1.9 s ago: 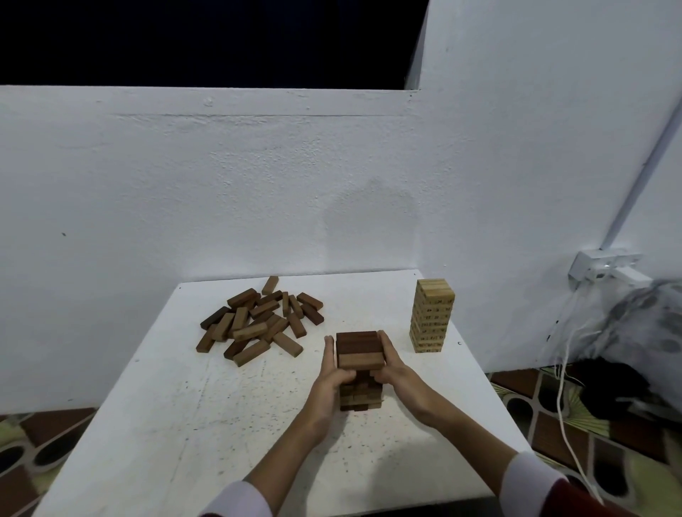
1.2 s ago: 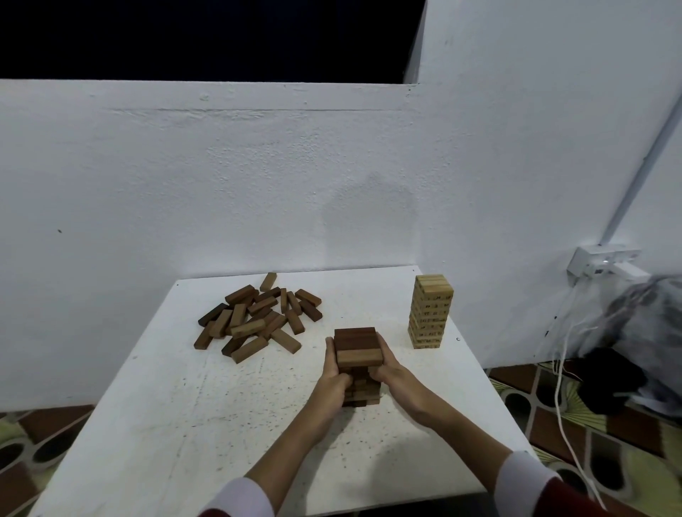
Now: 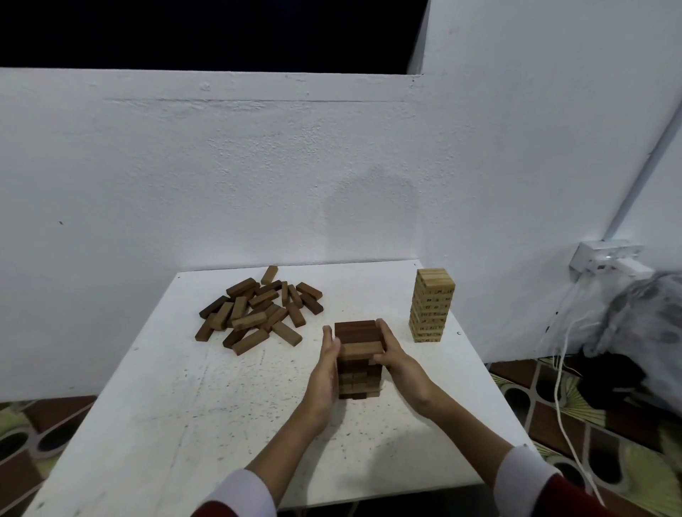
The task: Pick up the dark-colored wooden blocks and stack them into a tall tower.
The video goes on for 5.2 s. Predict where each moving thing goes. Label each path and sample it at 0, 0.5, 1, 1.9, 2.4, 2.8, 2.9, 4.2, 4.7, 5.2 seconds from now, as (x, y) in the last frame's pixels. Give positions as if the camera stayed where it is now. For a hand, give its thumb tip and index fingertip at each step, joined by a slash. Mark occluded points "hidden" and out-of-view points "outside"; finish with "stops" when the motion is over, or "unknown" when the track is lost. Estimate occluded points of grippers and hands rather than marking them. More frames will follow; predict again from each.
set of three dark wooden blocks: (253, 340) (253, 340) (253, 340) (252, 340) (263, 366) (268, 380) (268, 381) (270, 387) stops
right hand: (367, 351)/(374, 320) (387, 326)/(356, 331) (382, 314)/(382, 300) (287, 359)/(280, 326) (281, 385)/(274, 365) (280, 400)/(280, 349) (285, 398)/(281, 350) (274, 409)/(276, 354) (272, 411)/(276, 354) (272, 412)/(273, 360)

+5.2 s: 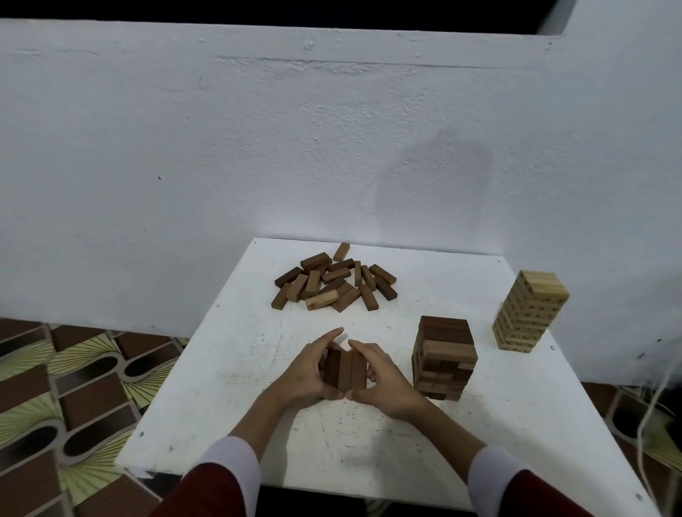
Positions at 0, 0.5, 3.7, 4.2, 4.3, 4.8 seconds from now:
set of three dark wooden blocks: (344, 369) (340, 352) (459, 336) stops
left hand: (344, 396)/(344, 331) (340, 379)/(339, 307) (428, 308)/(434, 313) (430, 312)/(452, 316) (431, 312)/(455, 308) unknown
right hand: (344, 393)/(348, 341) (339, 374)/(344, 320) (495, 319)/(454, 311) (493, 319)/(450, 310) (477, 322)/(453, 309) (494, 314)/(458, 310)

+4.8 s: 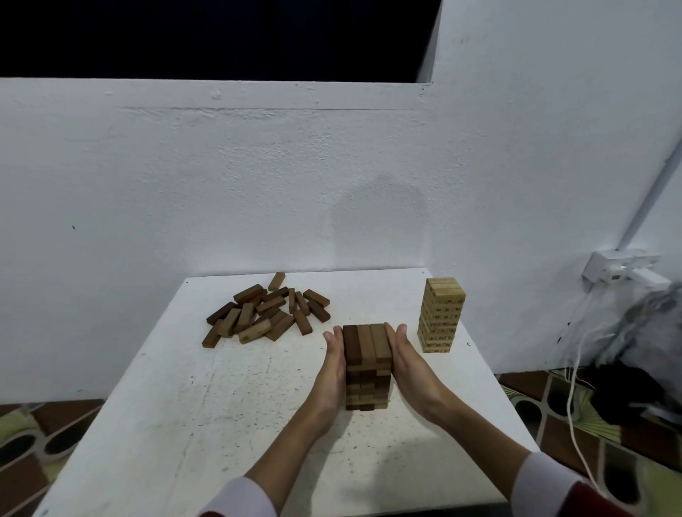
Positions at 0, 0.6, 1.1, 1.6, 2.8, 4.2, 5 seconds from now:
pile of dark wooden blocks: (267, 311) (267, 311) (267, 311) (267, 311) (265, 321) (259, 332) (255, 333)
right hand: (394, 321)/(374, 322) (398, 323)/(375, 322) (349, 319)/(343, 291) (267, 357)/(271, 332) (285, 347)/(280, 338) (288, 322)/(286, 321) (289, 395)/(268, 367)

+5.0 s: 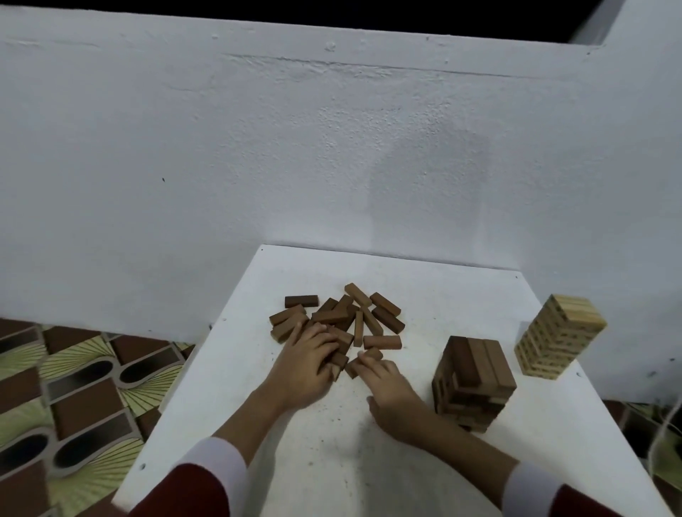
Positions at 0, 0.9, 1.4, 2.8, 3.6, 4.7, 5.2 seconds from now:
set of three brown wooden blocks: (339, 365) (355, 380) (368, 391) (369, 401) (369, 401) (368, 400) (369, 390)
left hand: (331, 358)/(341, 345) (341, 396)/(340, 373) (374, 382)/(360, 376) (369, 425)/(359, 362) (369, 428)/(358, 363) (368, 427)/(357, 360) (372, 415)/(358, 349)
right hand: (374, 396)/(352, 360) (384, 409)/(365, 377) (394, 419)/(367, 387) (386, 420)/(383, 386) (389, 419)/(387, 387) (390, 422)/(388, 379) (386, 407)/(382, 370)

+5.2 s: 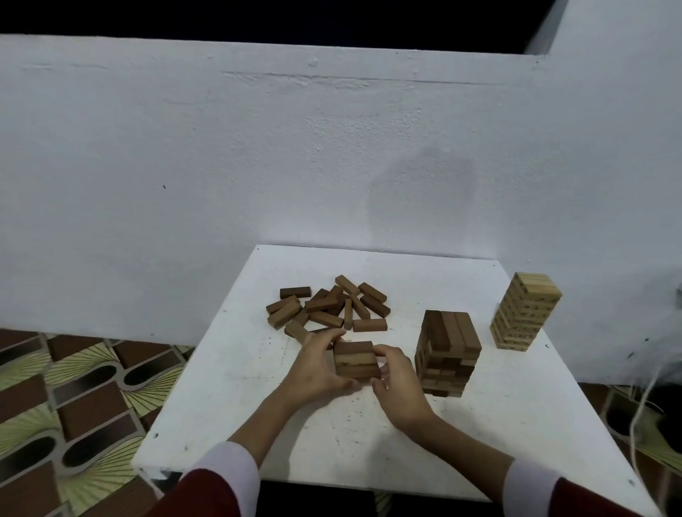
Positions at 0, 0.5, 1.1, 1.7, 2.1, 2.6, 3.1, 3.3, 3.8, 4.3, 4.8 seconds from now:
set of three brown wooden blocks: (356, 359) (371, 306) (460, 320) (455, 324) (453, 324) (455, 322) (456, 323) (459, 323) (453, 323) stops
left hand: (360, 383)/(346, 328) (373, 333)/(360, 280) (462, 343)/(448, 286) (464, 350)/(440, 287) (461, 351)/(439, 284) (457, 304)/(428, 284) (437, 309)/(451, 309) (431, 307)/(469, 312) (442, 312)/(463, 307) (442, 350)/(426, 300) (443, 346)/(430, 301)
right hand: (372, 377)/(368, 345) (388, 326)/(387, 290) (472, 343)/(472, 290) (466, 350)/(466, 292) (462, 354)/(460, 292) (466, 322)/(472, 287) (499, 314)/(457, 307) (501, 316)/(460, 309) (475, 329)/(463, 311) (469, 350)/(460, 309) (468, 349)/(457, 310)

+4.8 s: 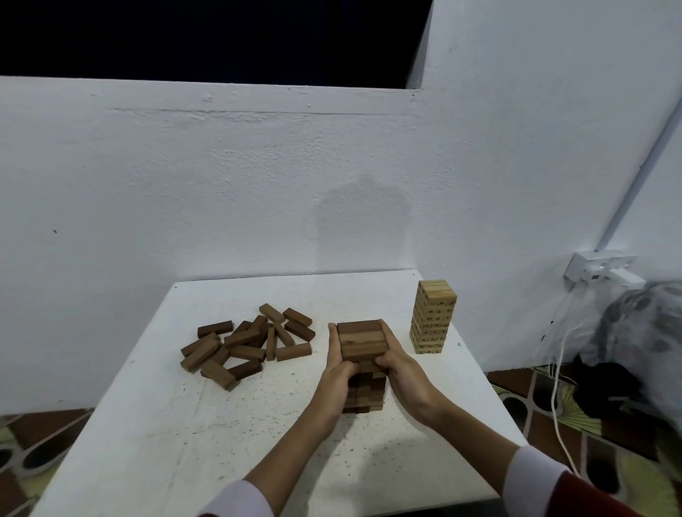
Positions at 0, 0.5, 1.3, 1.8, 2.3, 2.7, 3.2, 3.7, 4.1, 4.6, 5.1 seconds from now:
set of three mixed brown wooden blocks: (225, 371) (225, 371) (225, 371) (225, 371) (218, 380) (221, 381) (243, 389) (269, 410) (285, 417) (291, 421) (294, 425)
left hand: (353, 363)/(338, 320) (353, 361)/(338, 320) (353, 365)/(335, 321) (264, 360)/(268, 338) (216, 395)/(226, 388) (212, 391)/(206, 351) (230, 383)/(232, 379) (279, 388)/(262, 386) (294, 435)/(282, 381) (299, 449)/(295, 380) (301, 451)/(297, 384)
right hand: (376, 362)/(369, 324) (373, 368)/(369, 322) (377, 373)/(375, 319) (315, 333)/(305, 291) (259, 392)/(245, 370) (265, 388)/(249, 359) (288, 404)/(275, 385) (297, 439)/(280, 414) (308, 436)/(293, 398) (292, 442)/(294, 387) (293, 445)/(295, 386)

